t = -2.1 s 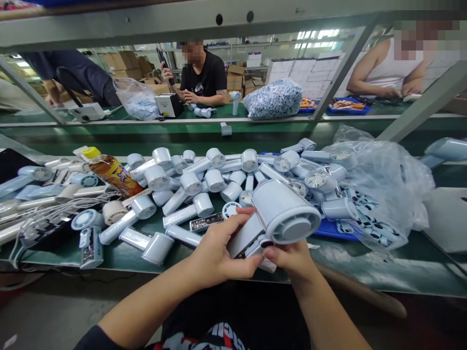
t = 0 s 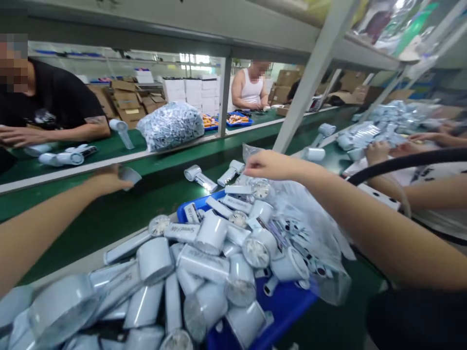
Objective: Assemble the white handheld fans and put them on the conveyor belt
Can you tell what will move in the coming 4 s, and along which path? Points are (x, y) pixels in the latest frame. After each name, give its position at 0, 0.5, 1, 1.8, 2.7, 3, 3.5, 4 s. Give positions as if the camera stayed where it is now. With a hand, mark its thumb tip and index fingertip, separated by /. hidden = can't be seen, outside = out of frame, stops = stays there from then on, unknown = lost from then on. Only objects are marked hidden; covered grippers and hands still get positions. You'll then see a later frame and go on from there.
right hand: (245, 177)/(246, 178) (284, 232)/(286, 225) (293, 235)/(291, 236) unknown

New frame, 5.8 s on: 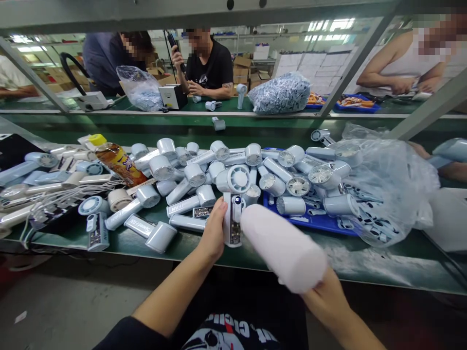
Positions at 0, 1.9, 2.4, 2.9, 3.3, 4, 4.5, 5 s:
white handheld fan: (235, 199) (281, 136) stops
white handheld fan: (218, 123) hidden (210, 99) (206, 190) (212, 195) (209, 195) (228, 191) (255, 195)
mallet with white wrapped head: (286, 253) (293, 242) stops
small pale blue button cover: hidden hidden hidden (323, 182) (226, 202) (222, 203) (237, 214) (253, 221)
right hand: (287, 275)/(282, 265) (347, 209)/(337, 204) (359, 187)/(357, 192) (324, 178)/(323, 174) (228, 210)/(221, 188) (223, 204)/(221, 203) (232, 221)/(227, 199) (257, 218)/(249, 195)

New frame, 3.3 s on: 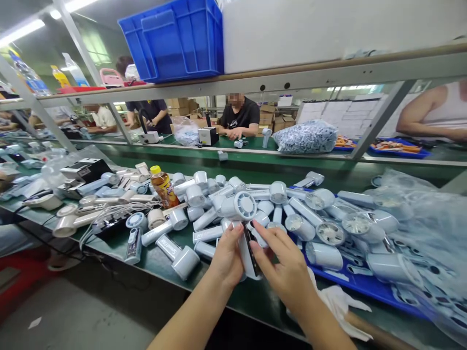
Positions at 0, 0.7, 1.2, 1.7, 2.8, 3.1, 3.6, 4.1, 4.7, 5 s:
white handheld fan: (242, 226) (239, 225) (259, 224) (285, 231) (266, 223) (269, 224) (290, 233) (285, 233) (251, 227) (256, 222)
mallet with white wrapped head: (330, 304) (330, 304) (330, 304) (330, 304) (330, 304) (330, 304) (330, 304) (330, 304) (331, 308) (302, 275)
small pale blue button cover: (256, 234) (251, 235) (266, 249) (282, 259) (277, 250) (276, 247) (290, 259) (286, 256) (252, 233) (258, 230)
left hand: (242, 224)/(244, 223) (242, 226)/(241, 218) (271, 268)/(264, 219) (281, 275)/(266, 230) (274, 264)/(262, 223) (282, 268)/(261, 224) (286, 272)/(278, 226) (288, 275)/(283, 239) (249, 224)/(260, 230) (249, 222)/(257, 227)
right hand: (258, 243)/(252, 221) (252, 236)/(250, 235) (262, 255)/(256, 233) (287, 256)/(278, 231) (273, 244)/(281, 258) (271, 240)/(282, 256) (297, 262)/(271, 227) (276, 256)/(272, 241) (346, 326)/(345, 315) (305, 306)/(311, 335)

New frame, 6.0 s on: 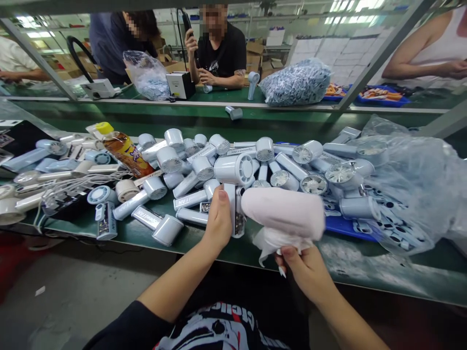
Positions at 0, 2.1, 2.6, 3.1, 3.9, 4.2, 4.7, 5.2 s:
white handheld fan: (234, 187) (283, 122) (295, 128) stops
white handheld fan: (234, 113) (234, 113) (230, 107) (224, 98) (229, 184) (229, 187) (227, 185) (240, 187)
mallet with white wrapped head: (285, 222) hidden hidden (304, 238) stops
small pale blue button cover: hidden hidden hidden hidden (258, 207) (245, 205) (245, 205) (256, 215)
left hand: (221, 189)/(235, 183) (287, 110)/(284, 112) unknown

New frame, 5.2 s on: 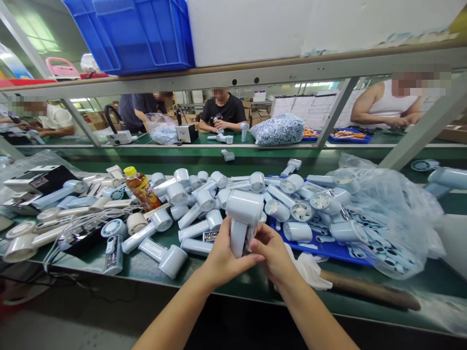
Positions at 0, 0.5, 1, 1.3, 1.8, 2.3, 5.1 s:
white handheld fan: (242, 218) (267, 232) (269, 228) (253, 230) (245, 223) (246, 225) (296, 170)
white handheld fan: (228, 155) (228, 155) (228, 155) (228, 155) (228, 155) (228, 155) (231, 135)
mallet with white wrapped head: (308, 271) (308, 271) (308, 271) (308, 271) (357, 281) (284, 272) (302, 267)
small pale blue button cover: (252, 236) (264, 257) (263, 253) (254, 247) (244, 232) hidden hidden
left hand: (262, 258)/(241, 219) (266, 272)/(260, 231) (267, 264)/(260, 224) (259, 256)/(254, 238) (237, 222)/(248, 234) (229, 224)/(246, 224) (238, 145)/(230, 139)
right hand: (249, 243)/(253, 236) (260, 272)/(250, 228) (264, 243)/(250, 227) (281, 270)/(273, 241) (318, 292)/(309, 295) (285, 294)/(277, 289) (379, 192)/(367, 196)

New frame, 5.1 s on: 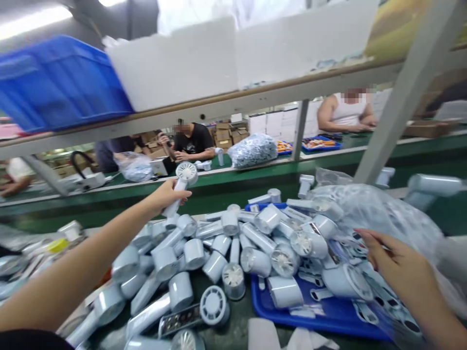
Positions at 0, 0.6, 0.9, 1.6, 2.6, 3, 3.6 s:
white handheld fan: (181, 185) (185, 310) (185, 312) (196, 323) outside outside (220, 318)
mallet with white wrapped head: (292, 337) (292, 337) (292, 337) (292, 337) (292, 337) (292, 337) outside
small pale blue button cover: hidden (188, 338) outside outside outside outside outside
left hand: (192, 194)/(185, 186) (163, 336)/(176, 318) (155, 341)/(173, 316) outside/(188, 329) outside outside outside
right hand: (367, 234)/(355, 236) outside/(189, 320) outside/(185, 338) outside/(193, 347) outside outside outside/(301, 349)

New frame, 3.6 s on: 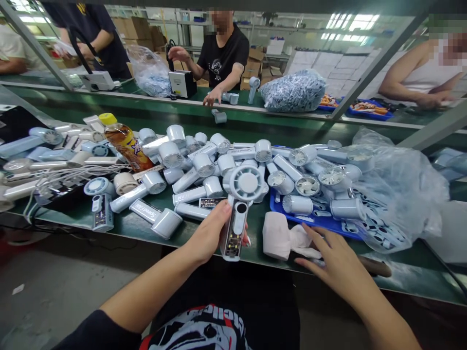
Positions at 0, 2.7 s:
white handheld fan: (240, 204) (257, 139)

